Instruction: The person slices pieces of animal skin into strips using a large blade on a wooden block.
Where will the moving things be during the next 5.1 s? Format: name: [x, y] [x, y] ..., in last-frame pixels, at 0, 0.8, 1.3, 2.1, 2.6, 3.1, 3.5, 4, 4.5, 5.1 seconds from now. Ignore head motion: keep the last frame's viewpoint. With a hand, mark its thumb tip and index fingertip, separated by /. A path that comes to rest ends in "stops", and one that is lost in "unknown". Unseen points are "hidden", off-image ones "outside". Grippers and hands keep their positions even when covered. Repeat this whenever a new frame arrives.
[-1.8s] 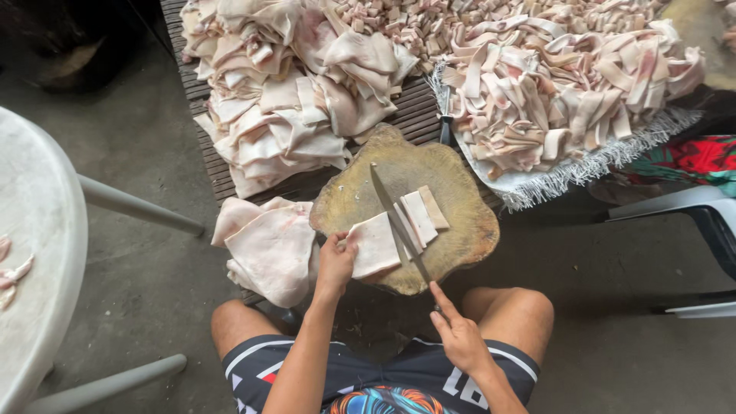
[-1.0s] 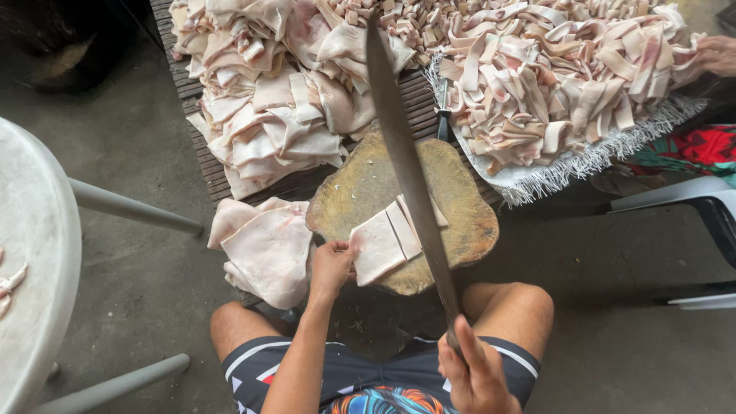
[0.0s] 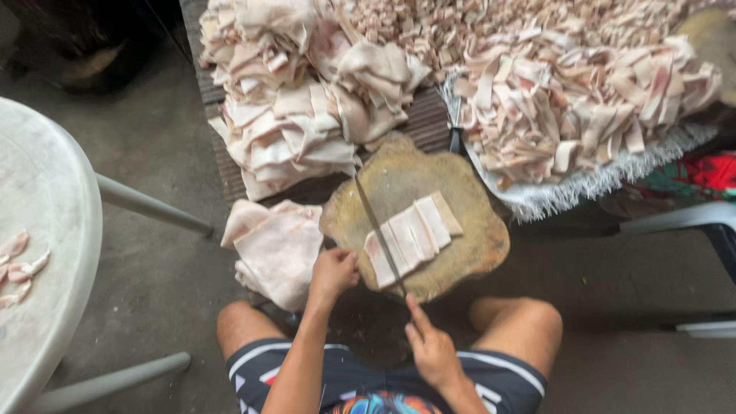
large machete blade: [383, 244] [505, 228] [485, 220] [430, 220] [420, 218] [432, 227] [457, 233] [410, 220] [436, 214] [504, 158]
rectangular piece of pale skin: [408, 239] [448, 207] [441, 181] hidden hidden hidden hidden hidden hidden hidden
broad sheet of pale skin: [279, 253] [279, 253] [279, 253] [302, 247] [307, 247] [307, 244] [386, 243] [378, 254] [379, 251] [381, 241]
left hand: [354, 251]/[356, 255] [449, 207]/[442, 187] [456, 168]/[436, 158] [303, 214]/[286, 212] [292, 217]/[251, 207] [321, 224]/[303, 215] [365, 224]/[362, 215] [358, 241]/[360, 235] stops
right hand: [406, 325]/[408, 290] [486, 318]/[509, 291] [471, 266]/[477, 243] [431, 263]/[424, 241] [421, 268]/[419, 241] [454, 300]/[457, 270] [470, 314]/[478, 285] [439, 312]/[440, 282] [454, 310]/[460, 280] [489, 320]/[517, 293]

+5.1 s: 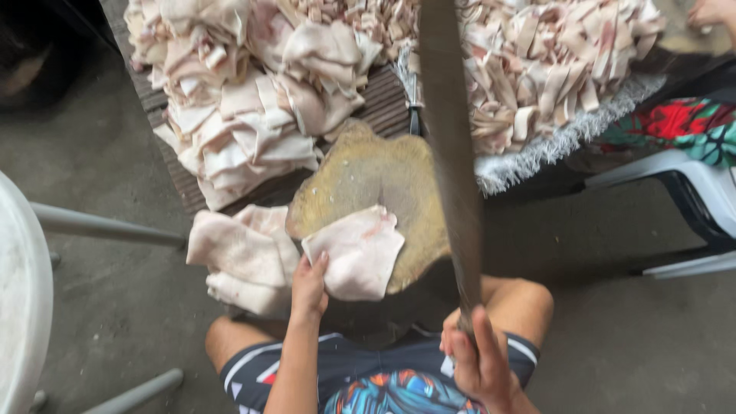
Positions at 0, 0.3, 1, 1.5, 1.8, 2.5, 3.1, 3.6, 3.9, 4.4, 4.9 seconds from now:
large machete blade: [455, 173] [392, 243] [374, 241] [413, 197] [381, 246] [385, 220] [437, 171] [391, 196] [376, 227] [394, 226] [387, 228]
broad sheet of pale skin: [357, 253] [356, 268] [357, 265] [352, 259] [354, 265] [361, 255] [358, 256] [358, 243] [362, 241] [350, 240] [363, 250]
left hand: [326, 260]/[327, 249] [327, 259]/[326, 248] [327, 260]/[325, 247] [324, 259]/[323, 249] [323, 255]/[318, 241] [336, 266]/[314, 253] [326, 266]/[320, 262] [330, 244]/[325, 238] [334, 240]/[331, 235] [314, 236]/[311, 234] [342, 252]/[329, 214]
right hand: [457, 342]/[479, 316] [418, 308]/[416, 279] [404, 319]/[402, 290] [435, 332]/[447, 299] [409, 323]/[411, 291] [421, 313]/[421, 283] [440, 326]/[442, 318] [432, 300]/[432, 263] [412, 313]/[410, 284] [420, 300]/[425, 268] [414, 303]/[418, 273]

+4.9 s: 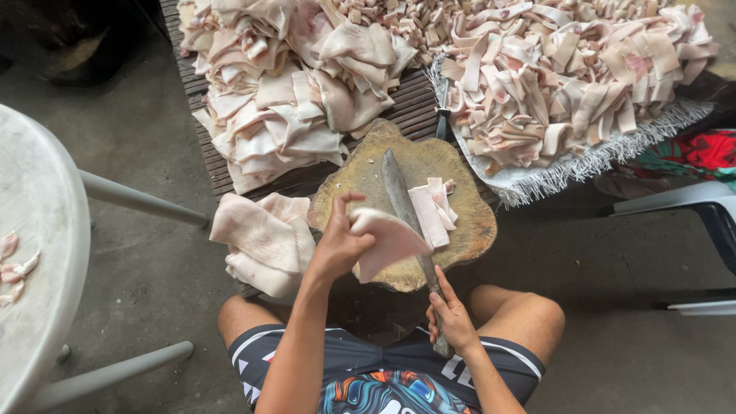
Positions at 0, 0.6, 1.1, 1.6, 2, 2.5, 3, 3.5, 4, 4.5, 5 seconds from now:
large machete blade: [411, 221] [400, 208] [415, 166] [391, 208] [447, 171] [407, 193] [381, 212] [452, 203] [405, 222] [420, 212] [419, 217]
broad sheet of pale skin: [385, 239] [405, 235] [386, 236] [384, 228] [389, 232] [395, 224] [409, 204] [432, 200] [440, 195] stops
skin sheet with red blotch: [255, 233] [255, 233] [255, 233] [255, 233] [255, 233] [255, 233] [255, 233] [255, 233] [254, 222] [286, 214] [368, 251]
left hand: [365, 238]/[355, 200] [380, 247]/[368, 244] [364, 242]/[361, 243] [363, 237]/[361, 235] [364, 236]/[362, 235] [353, 233]/[355, 230] [354, 241]/[355, 234] [398, 193]/[400, 184] [295, 239]/[270, 219] [273, 213]/[276, 201] [329, 247]/[332, 233]
right hand: [431, 297]/[437, 268] [427, 306]/[433, 274] [442, 310]/[454, 273] [420, 294]/[423, 265] [450, 337]/[470, 314] [438, 310]/[443, 274] [414, 304]/[416, 274] [462, 304]/[474, 270] [431, 303]/[435, 273] [439, 294]/[446, 263] [439, 291]/[445, 261]

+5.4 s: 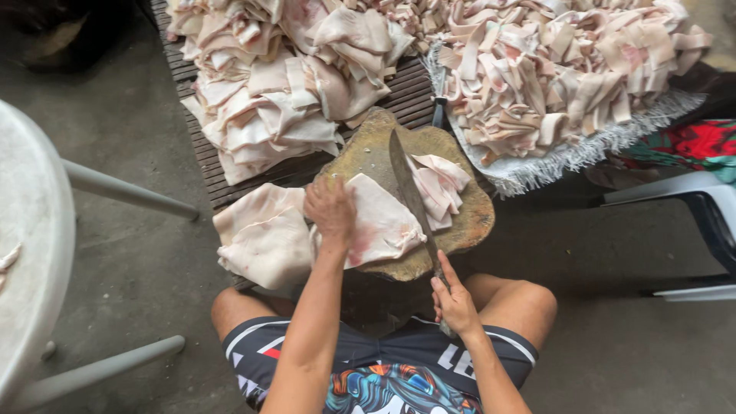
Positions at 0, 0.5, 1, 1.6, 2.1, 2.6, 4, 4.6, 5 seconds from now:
large machete blade: [414, 202] [412, 205] [404, 211] [361, 213] [393, 138] [359, 225] [437, 195] [437, 209] [384, 207]
skin sheet with red blotch: [375, 224] [365, 226] [371, 221] [356, 217] [350, 216] [358, 215] [381, 206] [383, 234] [365, 241]
left hand: [351, 191]/[340, 178] [382, 258]/[377, 264] [336, 205]/[332, 199] [300, 225]/[304, 225] [297, 227]/[300, 227] [299, 224]/[304, 226] [349, 222]/[339, 234] [351, 234]/[352, 224] [335, 236]/[337, 228]
right hand: [434, 284]/[441, 255] [442, 285]/[445, 255] [439, 296]/[441, 265] [411, 302]/[408, 272] [437, 296]/[421, 267] [412, 316]/[407, 287] [447, 289]/[458, 256] [451, 305]/[460, 272] [412, 292]/[415, 261]

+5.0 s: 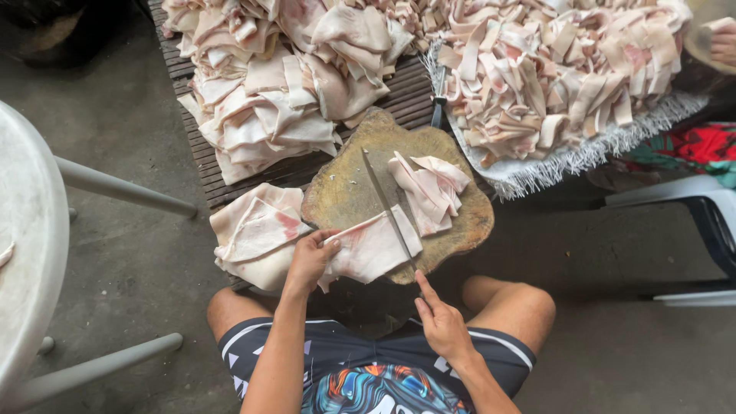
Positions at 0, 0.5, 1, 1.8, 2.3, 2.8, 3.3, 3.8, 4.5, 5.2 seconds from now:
large machete blade: [390, 213] [392, 209] [435, 161] [449, 160] [407, 209] [416, 198] [403, 212] [430, 187] [426, 165] [454, 202]
skin sheet with red blotch: [370, 246] [373, 238] [373, 234] [376, 232] [373, 242] [375, 227] [376, 222] [376, 235] [378, 223] [404, 224]
left hand: [340, 241]/[342, 233] [340, 238]/[342, 229] [346, 229]/[347, 222] [345, 230]/[342, 228] [368, 229]/[368, 230] [357, 232]/[356, 230] [353, 236]/[351, 236] [353, 234]/[354, 235] [343, 240]/[347, 238] [384, 208]/[385, 212]
right hand: [418, 299]/[421, 267] [425, 300]/[426, 272] [455, 320]/[469, 288] [450, 332]/[468, 307] [430, 286]/[432, 258] [440, 292]/[443, 257] [426, 307]/[422, 288] [454, 305]/[464, 267] [456, 316]/[466, 279] [459, 302]/[473, 270]

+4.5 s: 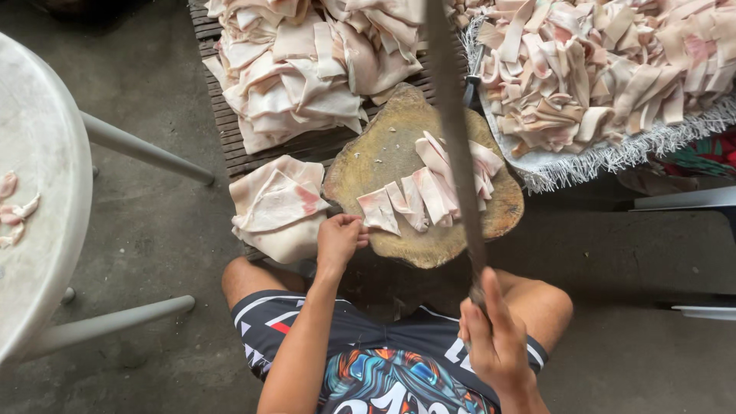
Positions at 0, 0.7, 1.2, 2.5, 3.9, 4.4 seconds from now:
large machete blade: [458, 149] [476, 191] [553, 177] [573, 156] [546, 185] [547, 168]
broad sheet of pale skin: [462, 170] [460, 181] [526, 137] outside hidden hidden
skin sheet with red blotch: [393, 206] [420, 209] [465, 174] [554, 28] hidden hidden
small strip of skin: hidden hidden hidden [506, 38] [486, 81] [544, 43]
left hand: [356, 221]/[360, 220] [401, 192]/[402, 195] [434, 218]/[492, 156] [592, 25]/[570, 14] [538, 66]/[525, 45] [524, 96]/[528, 79]
right hand: [472, 310]/[489, 274] [471, 295]/[489, 263] [528, 261]/[548, 237] [576, 222]/[597, 204] [539, 231]/[553, 221] [531, 224]/[542, 215]

